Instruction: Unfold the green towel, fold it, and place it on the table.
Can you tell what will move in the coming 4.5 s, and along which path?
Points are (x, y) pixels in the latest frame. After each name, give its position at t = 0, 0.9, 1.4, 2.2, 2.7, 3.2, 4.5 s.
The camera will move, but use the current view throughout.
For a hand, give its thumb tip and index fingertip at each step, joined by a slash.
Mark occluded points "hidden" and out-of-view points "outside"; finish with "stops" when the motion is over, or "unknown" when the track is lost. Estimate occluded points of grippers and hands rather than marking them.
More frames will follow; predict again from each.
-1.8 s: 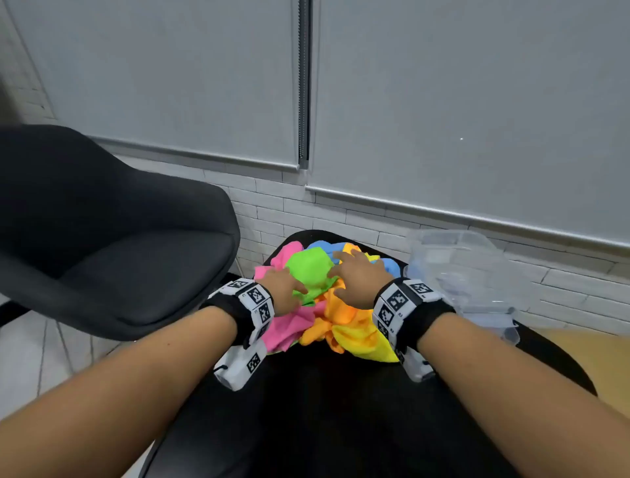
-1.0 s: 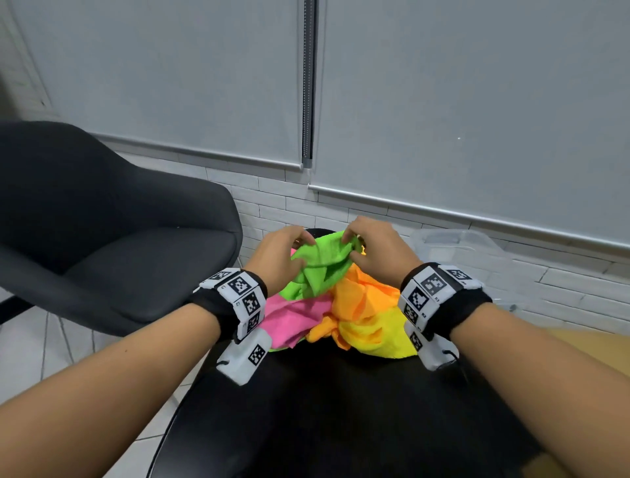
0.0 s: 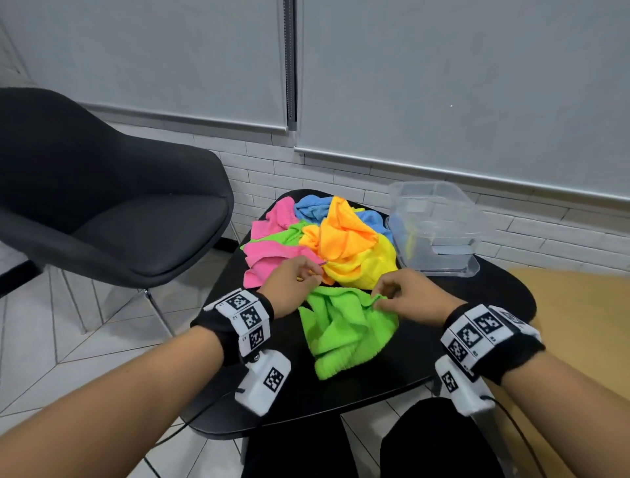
green towel: (345, 327) (339, 341) (302, 353) (298, 342) (320, 350) (325, 350) (328, 359)
left hand: (320, 277)/(322, 278) (315, 316)/(308, 320) (286, 321)/(296, 315) (265, 367)/(274, 333) (277, 332)/(276, 326) (313, 336)/(317, 292) (306, 350)/(283, 305)
right hand: (373, 306)/(374, 303) (380, 359)/(371, 306) (320, 325)/(311, 322) (349, 344)/(342, 342) (391, 329)/(388, 338) (344, 312)/(338, 308) (357, 326)/(362, 307)

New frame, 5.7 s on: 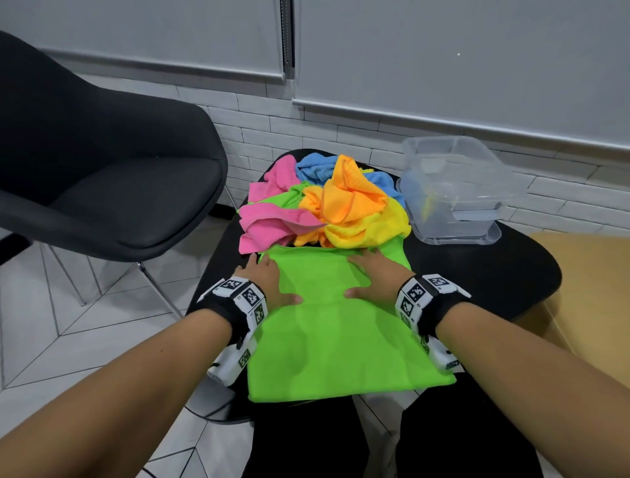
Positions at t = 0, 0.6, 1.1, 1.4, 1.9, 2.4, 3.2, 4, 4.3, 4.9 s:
green towel: (337, 323) (341, 329) (342, 335) (349, 330) (345, 301) (342, 296) (340, 297) (341, 297) (341, 294) (351, 324)
left hand: (300, 297)/(268, 263) (303, 414)/(290, 375) (272, 411)/(272, 392) (273, 360)/(274, 352) (265, 294)/(266, 289) (267, 298)/(267, 278) (289, 328)/(269, 290) (281, 264)/(281, 245) (282, 257)/(278, 257) (278, 332)/(278, 325)
right hand: (344, 294)/(348, 256) (401, 410)/(409, 355) (445, 367)/(439, 364) (451, 343)/(457, 352) (422, 283)/(415, 279) (411, 289)/(406, 273) (394, 322)/(404, 285) (396, 257)/(405, 261) (401, 253)/(413, 251) (437, 309)/(434, 307)

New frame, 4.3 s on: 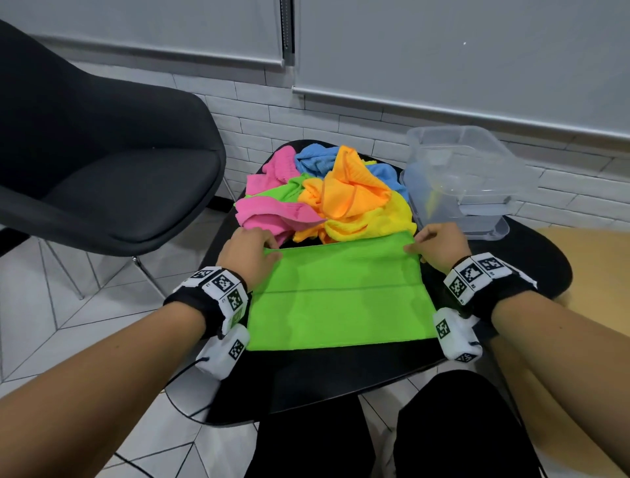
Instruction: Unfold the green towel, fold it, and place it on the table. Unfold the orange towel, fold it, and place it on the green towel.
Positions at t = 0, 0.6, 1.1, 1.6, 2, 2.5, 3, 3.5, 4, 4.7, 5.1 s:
green towel: (341, 293) (362, 384) (364, 381) (350, 354) (367, 357) (427, 336) (528, 288) (538, 270) (542, 313) stops
orange towel: (351, 185) (351, 185) (351, 185) (351, 185) (351, 185) (351, 185) (351, 185) (351, 185) (351, 185) (341, 187) (338, 180)
left hand: (279, 252)/(275, 252) (274, 332)/(274, 326) (297, 311)/(293, 308) (299, 326)/(283, 290) (253, 325)/(276, 285) (313, 316)/(328, 291) (437, 314)/(444, 289) (481, 317)/(481, 291) (356, 242)/(362, 221) (297, 260)/(294, 219) (294, 261)/(291, 220)
right hand: (404, 249)/(417, 247) (442, 309)/(439, 307) (423, 298)/(398, 283) (364, 317)/(381, 282) (373, 311)/(400, 282) (401, 302)/(435, 282) (491, 281)/(507, 255) (518, 268)/(524, 242) (425, 249)/(424, 249) (342, 210)/(335, 188) (362, 177)/(354, 175)

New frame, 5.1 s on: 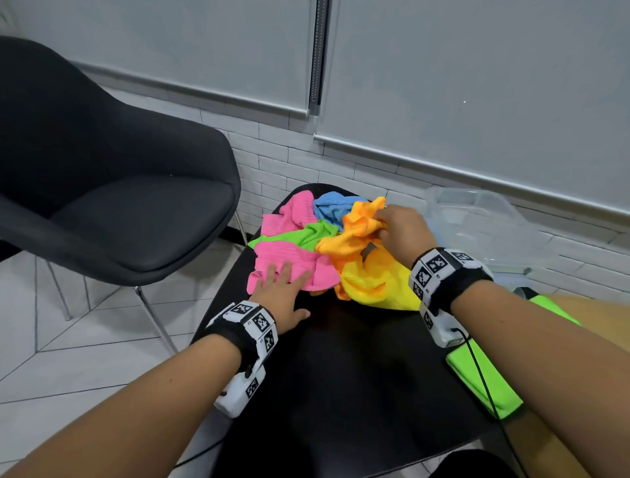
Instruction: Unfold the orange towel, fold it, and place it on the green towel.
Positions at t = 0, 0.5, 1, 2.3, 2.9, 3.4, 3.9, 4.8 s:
orange towel: (357, 233) (355, 270) (334, 397) (367, 366) (362, 362) (380, 369) (359, 378) (351, 383)
left hand: (307, 312)/(308, 268) (285, 316)/(282, 268) (307, 392)/(310, 356) (326, 422)/(321, 375) (324, 424)/(318, 378) (323, 425)/(318, 377) (286, 392)/(289, 352) (265, 370)/(283, 373)
right hand: (383, 234)/(375, 231) (392, 283)/(381, 275) (365, 448)/(355, 392) (453, 332)/(452, 329) (420, 333)/(409, 326) (499, 371)/(482, 384) (376, 384)/(368, 355) (377, 371)/(376, 342)

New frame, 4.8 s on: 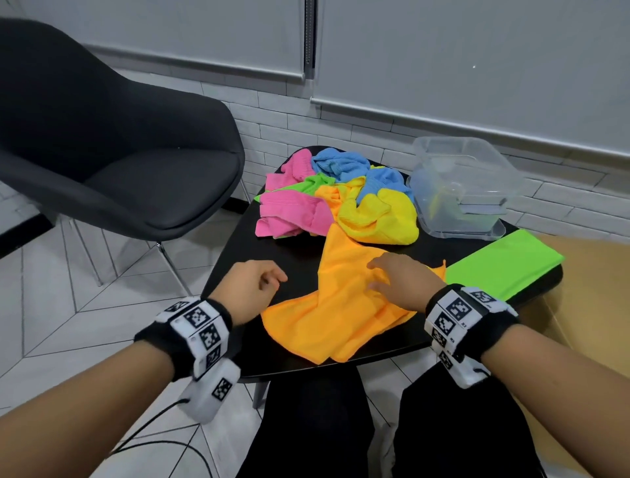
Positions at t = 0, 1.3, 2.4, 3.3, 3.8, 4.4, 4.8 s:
orange towel: (346, 299) (345, 317) (351, 320) (349, 286) (349, 283) (345, 279) (344, 284)
left hand: (273, 281)/(288, 283) (303, 265)/(286, 250) (248, 331)/(277, 338) (270, 281)/(259, 290) (272, 284)/(265, 288) (334, 298)/(326, 265) (302, 310)/(280, 277)
right hand: (367, 284)/(367, 265) (381, 310)/(389, 274) (467, 335)/(434, 334) (423, 285)/(442, 296) (421, 285)/(427, 292) (355, 297)/(364, 269) (393, 308)/(419, 277)

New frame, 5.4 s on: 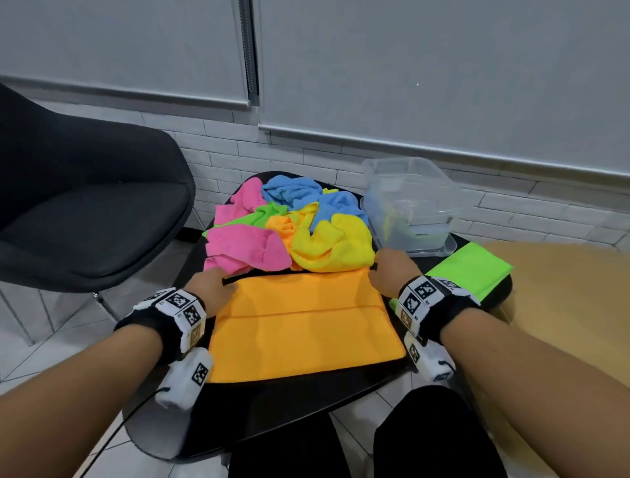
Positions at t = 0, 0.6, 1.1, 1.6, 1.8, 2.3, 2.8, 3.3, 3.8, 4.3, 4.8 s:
orange towel: (304, 324) (300, 324) (305, 324) (313, 342) (312, 345) (306, 337) (303, 341) (302, 345) (374, 289) (456, 280) (452, 290)
left hand: (234, 285)/(225, 283) (244, 279)/(237, 280) (236, 302)/(232, 296) (228, 371)/(224, 363) (236, 378)/(226, 371) (292, 349)/(293, 310) (242, 345)/(238, 315) (217, 345)/(216, 339) (296, 291)/(277, 275) (410, 295)/(411, 285) (428, 314)/(417, 301)
right hand: (378, 271)/(381, 273) (365, 262)/(361, 266) (382, 279)/(380, 282) (400, 339)/(395, 342) (392, 359)/(393, 356) (312, 339)/(312, 306) (354, 337)/(363, 305) (376, 328)/(373, 318) (448, 273)/(459, 252) (520, 241)/(504, 236) (501, 261)/(482, 248)

